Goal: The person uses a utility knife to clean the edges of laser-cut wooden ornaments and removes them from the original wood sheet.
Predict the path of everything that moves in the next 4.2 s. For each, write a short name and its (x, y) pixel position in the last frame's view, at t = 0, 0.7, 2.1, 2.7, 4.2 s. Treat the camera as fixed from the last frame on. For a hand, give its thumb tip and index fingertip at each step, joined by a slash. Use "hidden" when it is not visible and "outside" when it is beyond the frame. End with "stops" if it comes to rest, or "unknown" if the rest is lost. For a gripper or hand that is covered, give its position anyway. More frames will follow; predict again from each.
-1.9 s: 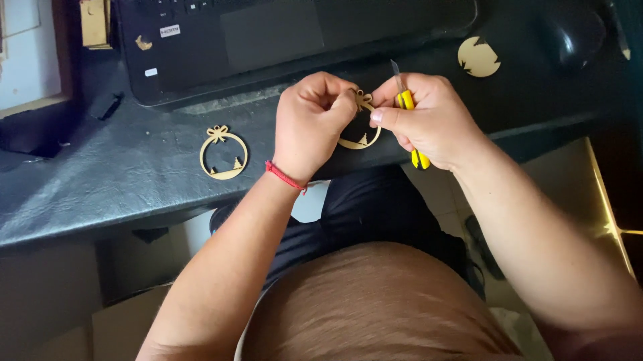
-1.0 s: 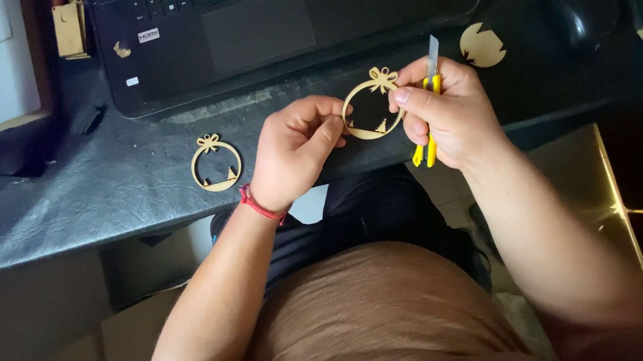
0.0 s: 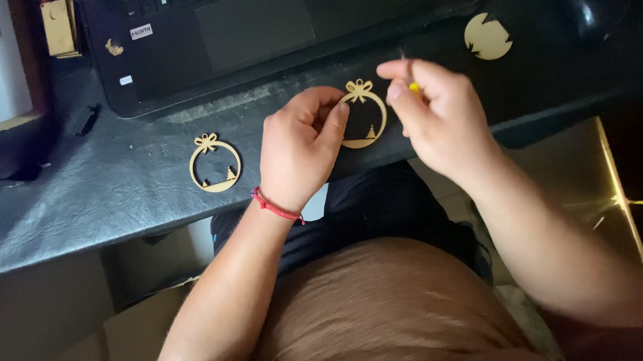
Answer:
yellow utility knife: (413, 89) hidden (424, 78) (511, 40) (340, 146)
wooden ring ornament with bow: (360, 117) (354, 125) (197, 266) (265, 260) (221, 165)
left hand: (339, 107)/(347, 104) (338, 115)/(342, 111) (184, 255)/(195, 248) (247, 244)/(246, 239) (197, 166)/(198, 172)
right hand: (395, 85)/(379, 76) (370, 114)/(404, 129) (418, 82)/(425, 88) (476, 54)/(506, 8) (314, 161)/(311, 128)

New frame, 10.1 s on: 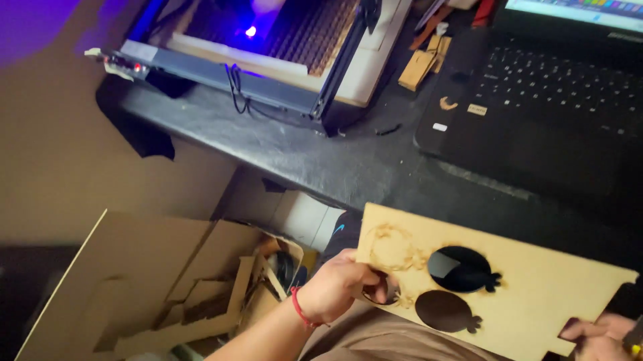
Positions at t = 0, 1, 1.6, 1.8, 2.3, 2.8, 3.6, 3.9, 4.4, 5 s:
yellow utility knife: (636, 346) (601, 359) (624, 315) (630, 317) (606, 306) (564, 251) outside outside (598, 256) (592, 257)
laser-cut wood sheet: (487, 286) (529, 248) (531, 215) (537, 215) (519, 226) (455, 229) (549, 249) (619, 222) (608, 226) (607, 228)
left hand: (374, 282)/(389, 289) (412, 284)/(430, 278) (450, 310)/(457, 297) (457, 313)/(464, 300) (436, 308)/(449, 312) (449, 332)/(451, 338) (509, 323)/(517, 324) (573, 271)/(567, 272) (570, 262)/(558, 265) (568, 264)/(560, 262)
right hand: (576, 335)/(570, 342) (603, 326)/(582, 329) (627, 274)/(615, 271) (637, 277)/(621, 265) (575, 262)/(563, 248) (524, 227)/(521, 214) outside outside (607, 270)/(622, 278) (600, 273)/(618, 279)

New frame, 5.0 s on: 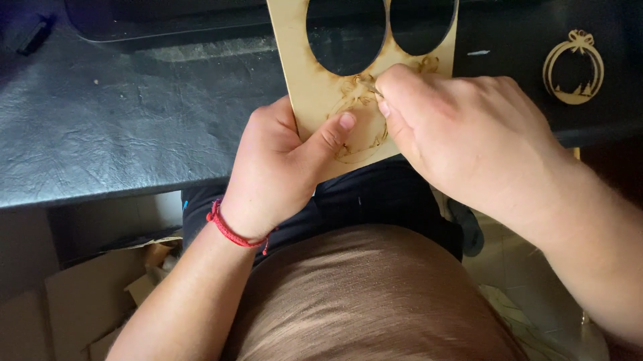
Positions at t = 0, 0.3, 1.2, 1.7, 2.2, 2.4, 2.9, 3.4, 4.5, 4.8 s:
yellow utility knife: (378, 92) (371, 88) (387, 89) (424, 74) (420, 72) (419, 71) (425, 69) (428, 69) (436, 69) (440, 69)
laser-cut wood sheet: (368, 40) (366, 41) (371, 44) (367, 58) (368, 59) stops
left hand: (348, 120)/(347, 121) (347, 121)/(347, 120) (347, 123)/(349, 119) (339, 134)/(352, 120) (339, 133)/(352, 120) (340, 131)/(350, 123) (340, 132)/(350, 124) (342, 131)/(350, 124) stops
right hand: (393, 109)/(411, 105) (393, 110)/(411, 108) (414, 104)/(406, 89) (378, 60)/(402, 80) (374, 61)/(401, 75) (384, 65)/(385, 77) (376, 64)/(397, 74) (382, 61)/(393, 74) (390, 61)/(386, 75) (397, 51)/(389, 76)

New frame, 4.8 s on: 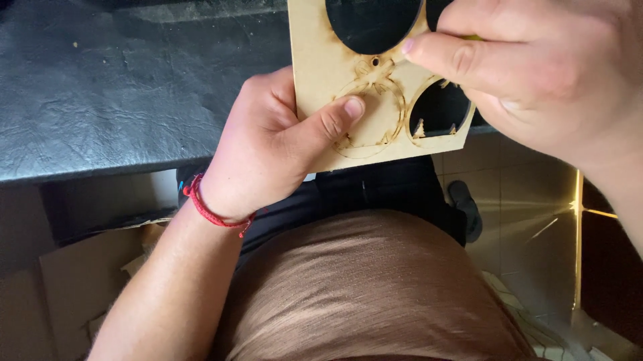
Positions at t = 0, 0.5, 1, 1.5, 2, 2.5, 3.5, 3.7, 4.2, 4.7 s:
yellow utility knife: (469, 37) (473, 37) (468, 50) hidden hidden hidden hidden hidden (586, 13) hidden
right hand: (421, 14)/(410, 45) (440, 13)/(416, 45) (433, 20)/(408, 54) (414, 33)/(401, 52) (432, 20)/(410, 50) (426, 19)/(412, 53) (420, 27)/(410, 55) (410, 31)/(409, 55) (407, 39)/(403, 55) (417, 27)/(407, 51)

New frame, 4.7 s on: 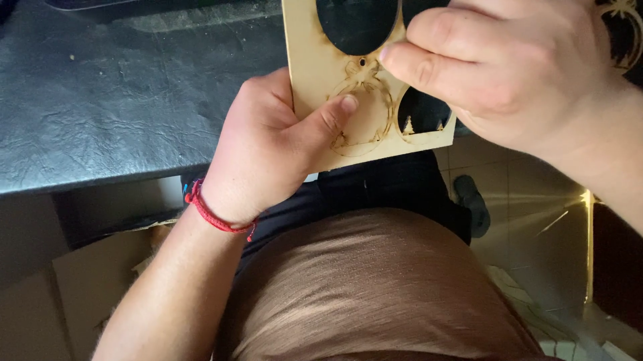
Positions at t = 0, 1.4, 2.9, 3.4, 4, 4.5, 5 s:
yellow utility knife: hidden hidden (590, 45) (579, 38) hidden hidden hidden
right hand: (405, 26)/(397, 51) (407, 29)/(391, 47) (448, 51)/(391, 48) (420, 35)/(390, 53) (439, 27)/(399, 36) (415, 51)/(384, 56) (404, 71)/(398, 79)

